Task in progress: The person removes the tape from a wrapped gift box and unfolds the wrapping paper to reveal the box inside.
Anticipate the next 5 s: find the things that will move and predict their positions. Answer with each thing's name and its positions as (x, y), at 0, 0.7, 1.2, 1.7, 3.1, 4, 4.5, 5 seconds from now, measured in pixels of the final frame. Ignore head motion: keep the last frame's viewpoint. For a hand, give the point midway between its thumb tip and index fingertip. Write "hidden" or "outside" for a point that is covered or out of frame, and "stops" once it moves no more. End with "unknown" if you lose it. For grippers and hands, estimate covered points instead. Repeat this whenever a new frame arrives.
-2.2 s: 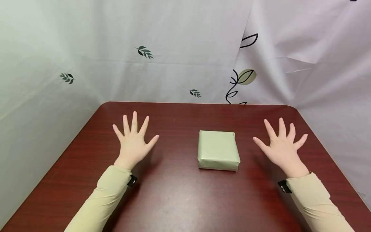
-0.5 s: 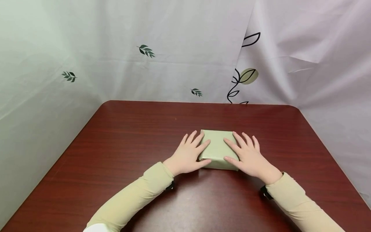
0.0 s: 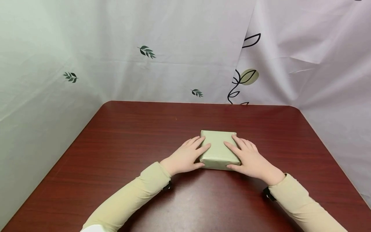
left hand: (205, 156) (204, 158) (205, 158) (207, 151) (197, 129) (198, 135) stops
right hand: (225, 155) (224, 157) (226, 153) (227, 144) (235, 134) (229, 134) stops

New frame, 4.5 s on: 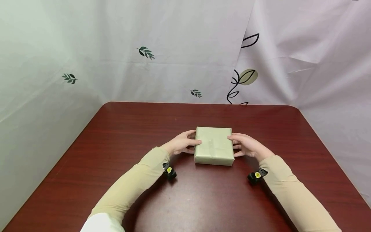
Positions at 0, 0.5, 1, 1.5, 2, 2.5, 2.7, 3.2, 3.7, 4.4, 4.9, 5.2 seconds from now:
left hand: (198, 136) (197, 137) (194, 130) (210, 136) (217, 151) stops
right hand: (225, 138) (227, 136) (232, 135) (231, 138) (229, 142) (229, 146) stops

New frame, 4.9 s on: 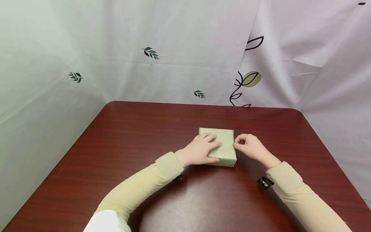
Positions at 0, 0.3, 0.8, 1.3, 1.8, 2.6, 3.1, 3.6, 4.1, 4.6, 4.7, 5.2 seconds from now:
left hand: (219, 153) (218, 154) (230, 155) (232, 157) (231, 158) (232, 158) (232, 158) (231, 153) (203, 139) (203, 146) (204, 149) (209, 159)
right hand: (234, 146) (234, 147) (238, 147) (242, 149) (250, 156) (250, 154) (245, 144) (237, 144) (235, 143) (234, 141) (233, 141) (224, 137)

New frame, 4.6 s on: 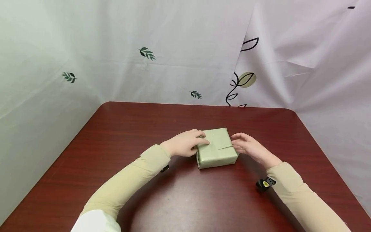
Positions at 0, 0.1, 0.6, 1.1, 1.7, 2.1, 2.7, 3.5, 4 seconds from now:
light green wrapped gift box: (216, 148) (216, 149) (216, 152) (212, 154) (212, 154) (215, 156) stops
left hand: (200, 146) (201, 149) (206, 159) (214, 146) (217, 146) (214, 148) (214, 151) stops
right hand: (231, 141) (230, 140) (221, 137) (218, 140) (220, 140) (224, 139) (222, 143) (216, 155) (216, 154)

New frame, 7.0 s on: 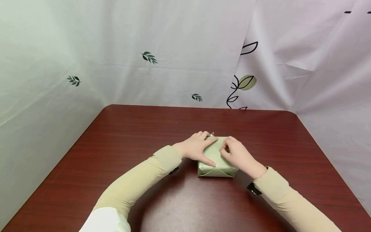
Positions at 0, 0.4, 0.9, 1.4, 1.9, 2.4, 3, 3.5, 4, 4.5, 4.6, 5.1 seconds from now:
right hand: (223, 152) (230, 150) (237, 150) (238, 150) (236, 154) (234, 156) (230, 158) (232, 156) (235, 164) (232, 155) (231, 152) (227, 143)

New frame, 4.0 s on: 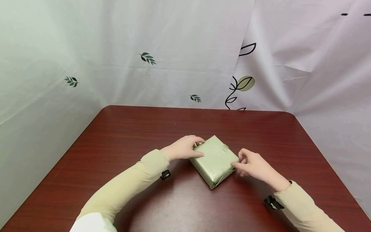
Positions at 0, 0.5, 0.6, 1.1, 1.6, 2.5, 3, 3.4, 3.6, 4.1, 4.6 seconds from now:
light green wrapped gift box: (214, 160) (212, 158) (212, 157) (212, 152) stops
right hand: (235, 164) (231, 156) (230, 153) (226, 144) (226, 149) (226, 150) (227, 151) (227, 152) (227, 151) (229, 152) (230, 150)

